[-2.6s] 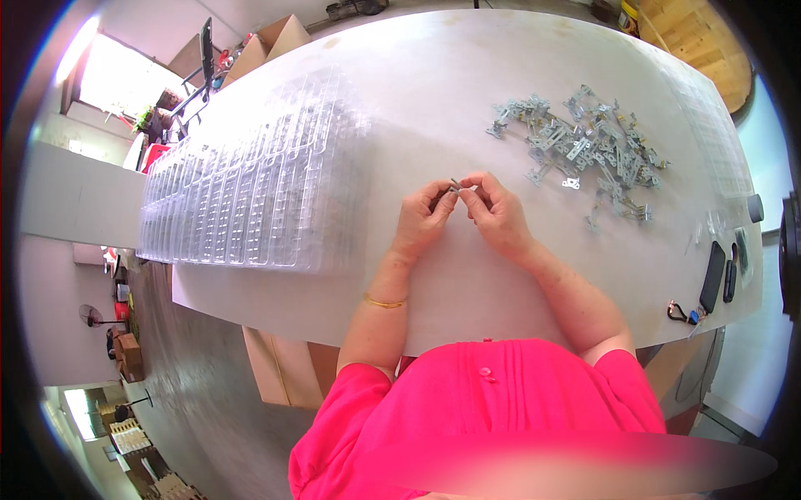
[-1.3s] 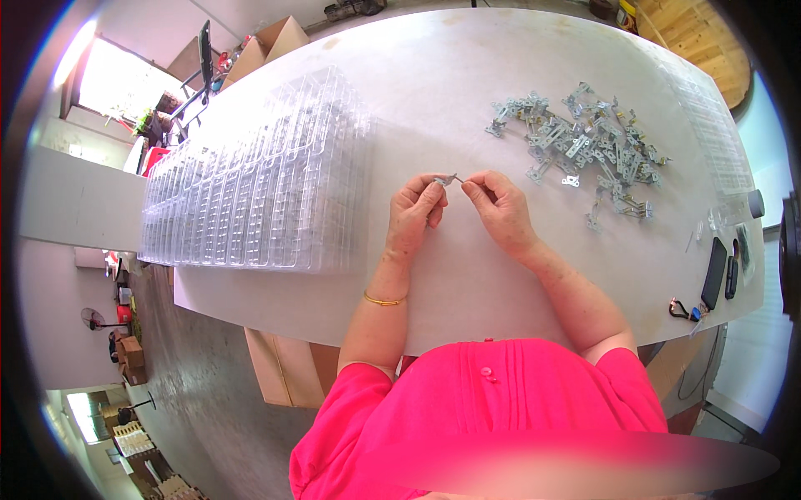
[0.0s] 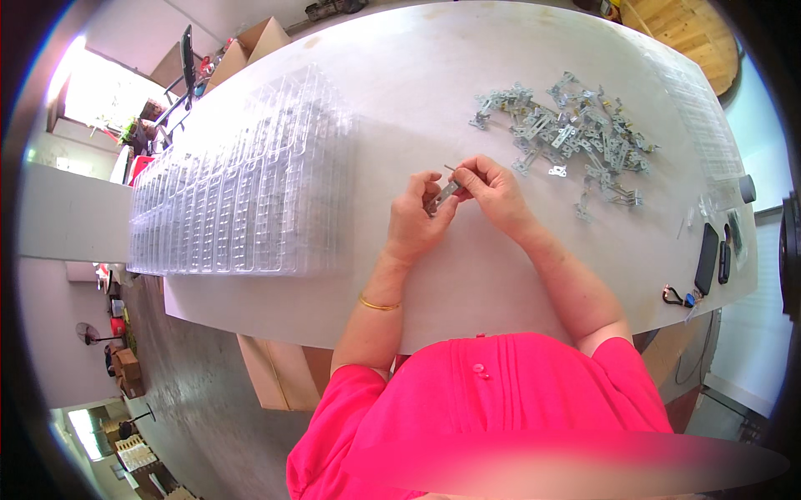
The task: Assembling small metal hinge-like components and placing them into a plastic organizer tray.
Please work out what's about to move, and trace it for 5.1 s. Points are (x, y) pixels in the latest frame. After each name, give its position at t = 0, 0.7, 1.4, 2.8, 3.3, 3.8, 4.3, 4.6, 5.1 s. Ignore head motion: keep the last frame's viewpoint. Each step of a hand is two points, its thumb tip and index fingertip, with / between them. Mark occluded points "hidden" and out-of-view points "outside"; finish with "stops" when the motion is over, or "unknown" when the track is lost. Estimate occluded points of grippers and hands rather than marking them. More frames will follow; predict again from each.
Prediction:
small metal hinge bracket: (443, 195) (435, 160) (439, 166) (441, 185) (167, 211) (179, 218) (185, 216) hidden hidden
thin metal pin tool: (449, 167) (438, 171) (445, 178) (459, 162) (464, 157) (464, 161) (461, 160) (467, 167) (439, 174)
left hand: (447, 196)/(437, 180) (437, 185)/(426, 156) (442, 188)/(424, 153) (433, 202)/(425, 197) (167, 230)/(164, 227) (177, 223)/(175, 226) (185, 224)/(183, 226) (181, 225)/(177, 226) (349, 180)/(356, 162)
right hand: (458, 172)/(455, 176) (455, 178)/(454, 174) (458, 181)/(455, 175) (468, 168)/(464, 172) (473, 162)/(470, 167) (472, 165)/(469, 170) (469, 164)/(467, 169) (472, 172)/(470, 176) (453, 178)/(452, 175)

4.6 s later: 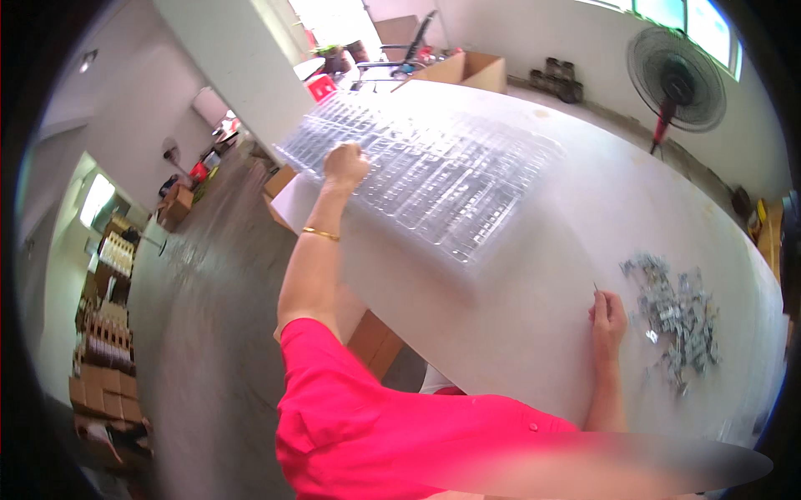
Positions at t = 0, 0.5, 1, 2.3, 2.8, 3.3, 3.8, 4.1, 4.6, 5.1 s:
thin metal pin tool: (596, 287) (578, 279) (561, 280) (556, 295) (589, 279) (592, 276) (581, 260) (576, 261) (575, 264) (576, 269)
small metal hinge bracket: hidden hidden hidden (571, 253) (559, 272) (572, 265) (568, 258) (568, 260) (567, 263) (570, 272)
left hand: (361, 155)/(356, 153) (571, 238)/(586, 232) (639, 315)/(647, 303) (561, 241)/(560, 243) (548, 255)/(537, 247) (573, 266)/(565, 260) (561, 254)/(563, 266) (561, 255)/(563, 265) (562, 258)/(563, 268) (569, 272)/(565, 273)
right hand: (598, 293)/(593, 296) (585, 288)/(585, 286) (562, 290)/(569, 279) (563, 303)/(560, 301) (593, 286)/(586, 289) (596, 284)/(589, 285) (583, 268)/(578, 270) (582, 270)/(577, 271) (579, 274)/(576, 274) (578, 278)/(577, 274)

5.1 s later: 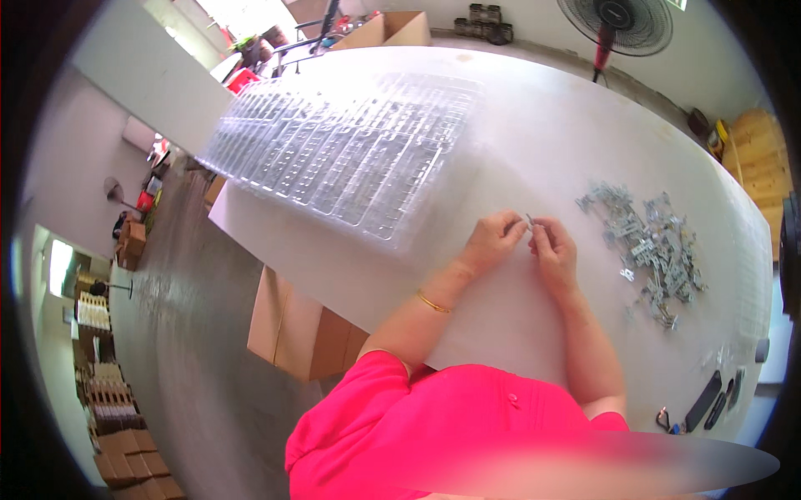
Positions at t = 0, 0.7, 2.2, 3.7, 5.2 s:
thin metal pin tool: (529, 219) (532, 215) (548, 215) (538, 214) (522, 220)
small metal hinge bracket: (524, 224) (517, 209) (538, 233) (513, 213) (519, 222)
left hand: (522, 224)/(519, 225) (505, 207)/(513, 218) (538, 242)/(536, 243) (504, 204)/(514, 192) (517, 225)/(516, 216)

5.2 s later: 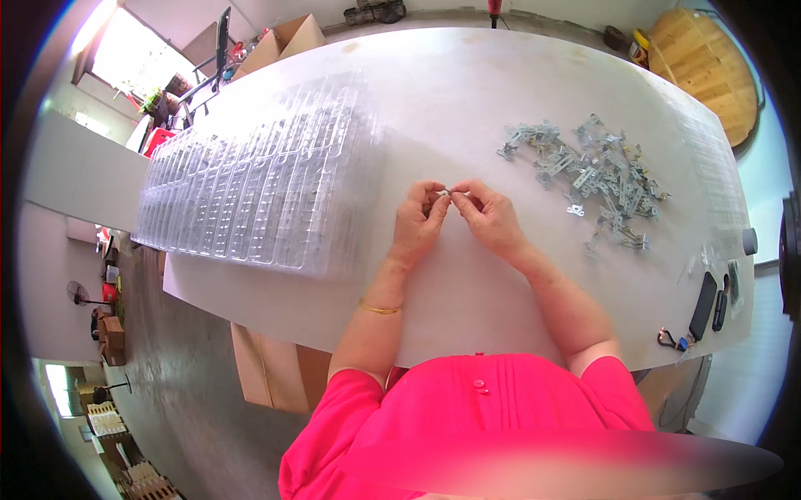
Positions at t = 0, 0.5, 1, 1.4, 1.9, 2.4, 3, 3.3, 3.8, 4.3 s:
thin metal pin tool: (448, 191) (472, 169) (452, 185) (449, 186) (464, 177) (466, 174) (473, 163) (457, 179) (455, 190) (466, 175)
small metal hinge bracket: (446, 194) (448, 194) (443, 188) (454, 197) (463, 202) (454, 189) (451, 177) (447, 174) (453, 177) (447, 188)
left hand: (445, 198)/(441, 189) (439, 191)/(439, 187) (429, 185)/(429, 181) (445, 195)/(440, 187) (464, 211)/(450, 191) (450, 198)/(443, 182) (447, 196)/(452, 189) (449, 196)/(442, 183) (451, 198)/(443, 183) (442, 195)/(434, 192)
right hand: (457, 198)/(455, 195) (475, 176)/(474, 177) (462, 191)/(460, 191) (467, 190)/(459, 189) (464, 187)/(459, 185) (471, 179)/(466, 181) (481, 172)/(479, 171) (470, 185)/(469, 181) (467, 191)/(466, 186) (475, 183)/(474, 185)

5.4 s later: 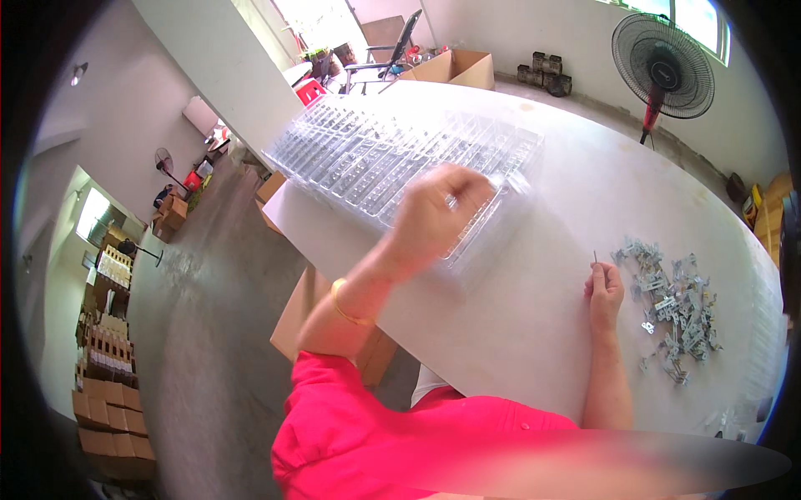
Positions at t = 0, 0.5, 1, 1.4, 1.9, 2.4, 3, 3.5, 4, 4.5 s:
thin metal pin tool: (596, 256) (591, 260) (589, 261) (591, 269) (567, 263) (527, 280) hidden hidden hidden hidden
small metal hinge bracket: (507, 182) (381, 118) (392, 122) hidden hidden hidden hidden hidden hidden hidden
small metal hinge bracket: (626, 250) (626, 250) (626, 250) (626, 250) (626, 250) (626, 250) (618, 243) (608, 243) (606, 246) (596, 260)
left hand: (486, 193)/(486, 186) (379, 117)/(371, 120) (392, 121)/(383, 121) (394, 121)/(386, 123) (522, 220)/(531, 203) (611, 240)/(608, 231) (614, 252)/(601, 244) (603, 251)/(592, 242) (589, 256)/(578, 248) (581, 266)/(570, 259)
right hand: (597, 265)/(592, 268) (593, 269)/(588, 271) (592, 269)/(588, 272) (593, 275)/(588, 278) (572, 273)/(573, 273) (534, 286)/(534, 288) (535, 289)/(533, 291) (536, 286)/(533, 282) stops

